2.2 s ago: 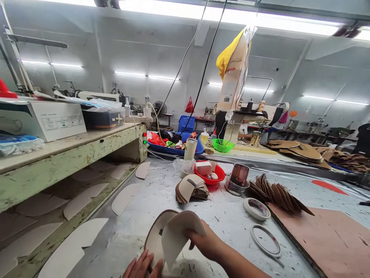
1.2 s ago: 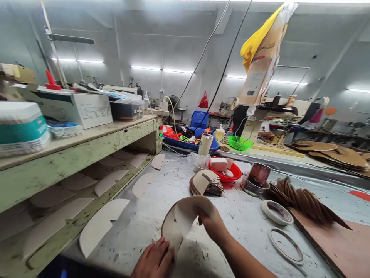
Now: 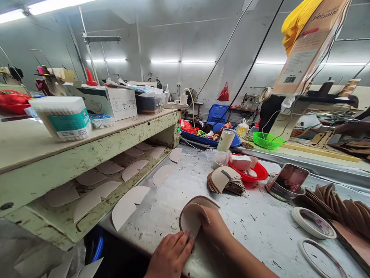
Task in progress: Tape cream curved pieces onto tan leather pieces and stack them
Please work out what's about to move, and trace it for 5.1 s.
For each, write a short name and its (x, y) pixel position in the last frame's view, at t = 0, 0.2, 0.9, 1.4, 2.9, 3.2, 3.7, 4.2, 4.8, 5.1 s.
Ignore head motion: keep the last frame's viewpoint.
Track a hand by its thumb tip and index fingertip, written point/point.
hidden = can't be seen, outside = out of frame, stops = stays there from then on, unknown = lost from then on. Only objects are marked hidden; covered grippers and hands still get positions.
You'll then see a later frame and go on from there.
cream curved piece: (191, 218) (191, 221) (195, 209) (194, 207) (199, 204) (202, 205) (202, 205) (196, 206) (192, 202) (191, 199)
tan leather piece: (198, 202) (196, 204) (193, 200) (192, 200) (199, 201) (201, 201) (201, 200) (197, 200) (191, 195) (191, 193)
left hand: outside/(194, 239) outside/(194, 237) (210, 253)/(198, 227) (209, 244)/(202, 218) (200, 219)/(202, 218) (200, 219)/(204, 216) (197, 225)/(204, 214) (195, 216)/(195, 218) (196, 215)/(200, 218) (198, 212)/(202, 220)
right hand: (201, 217)/(190, 215) (199, 224)/(190, 220) (202, 209)/(198, 209) (203, 208)/(201, 212) (207, 210)/(207, 211) (209, 210)/(208, 205) (215, 215)/(207, 208) (206, 215)/(205, 218) (202, 211)/(205, 215) (202, 209)/(204, 213)

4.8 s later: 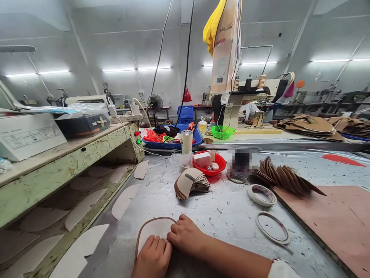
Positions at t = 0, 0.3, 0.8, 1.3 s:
left hand: (160, 247)/(167, 247) (160, 245)/(167, 251) (161, 246)/(168, 239) (165, 254)/(168, 247)
right hand: (170, 236)/(174, 239) (171, 233)/(173, 236) (178, 255)/(168, 242) (181, 257)/(170, 246)

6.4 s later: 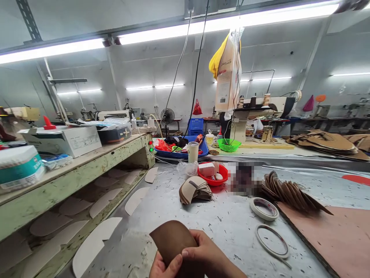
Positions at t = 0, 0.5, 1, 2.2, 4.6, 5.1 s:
tan leather piece: (176, 246) (176, 240) (182, 254) (180, 266) hidden (199, 251)
thin white tape roll: (272, 241) (272, 241) (272, 241) (272, 241) (255, 259) (255, 259)
right hand: (183, 257)/(178, 244) (190, 262)/(181, 254) (188, 237)/(193, 255) outside/(182, 271) (240, 256)/(237, 252) (229, 251)/(224, 244)

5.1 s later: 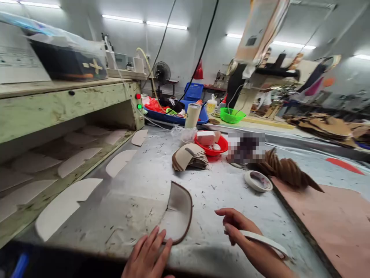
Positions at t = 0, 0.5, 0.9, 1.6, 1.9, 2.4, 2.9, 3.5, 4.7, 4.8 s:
cream curved piece: (176, 216) (173, 220) (171, 222) (171, 224) (172, 224) (173, 223) (174, 222) (180, 219) (189, 219) (188, 218)
tan leather piece: (186, 222) (186, 218) (186, 219) (187, 214) (189, 214) (190, 209) (190, 202) (182, 237) (195, 234) (195, 229)
thin white tape roll: (260, 242) (200, 262) (197, 269) (206, 267) (206, 265) (210, 255) (212, 242) (212, 242) (230, 243) (230, 244)
left hand: (173, 275)/(172, 245) outside/(162, 255) outside/(159, 260) outside/(162, 248) outside/(168, 248) outside/(174, 248) outside/(181, 246) (188, 271)/(181, 236) outside/(195, 237) outside/(197, 236)
right hand: (223, 225)/(215, 216) (172, 244)/(166, 244) (167, 250)/(161, 253) (178, 246)/(177, 253) (179, 242)/(178, 251) (184, 239)/(182, 246) (188, 230)/(186, 237) (188, 233)/(187, 234) (205, 230)/(203, 232) (206, 228)/(204, 232)

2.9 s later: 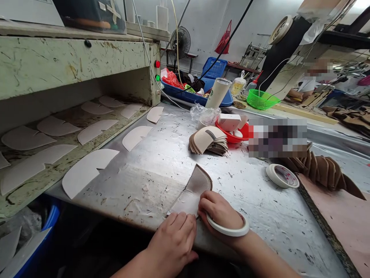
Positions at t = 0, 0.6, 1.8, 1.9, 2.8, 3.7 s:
cream curved piece: (190, 198) (196, 196) (205, 198) (204, 197) (211, 195) (211, 190)
tan leather piece: (207, 182) (198, 212) (211, 212) (211, 208) (201, 200) (200, 194)
thin white tape roll: (227, 222) (228, 222) (249, 227) (248, 227) (261, 238) (267, 214)
left hand: (197, 257)/(196, 220) (204, 243)/(197, 212) (221, 262)/(210, 214) (226, 265)/(212, 214) (229, 266)/(218, 216) (248, 270)/(231, 214)
right hand: (204, 208)/(202, 213) (203, 210)/(203, 211) (222, 211)/(220, 212) (223, 209)/(221, 212) (232, 216)/(230, 219) (243, 208)/(239, 209)

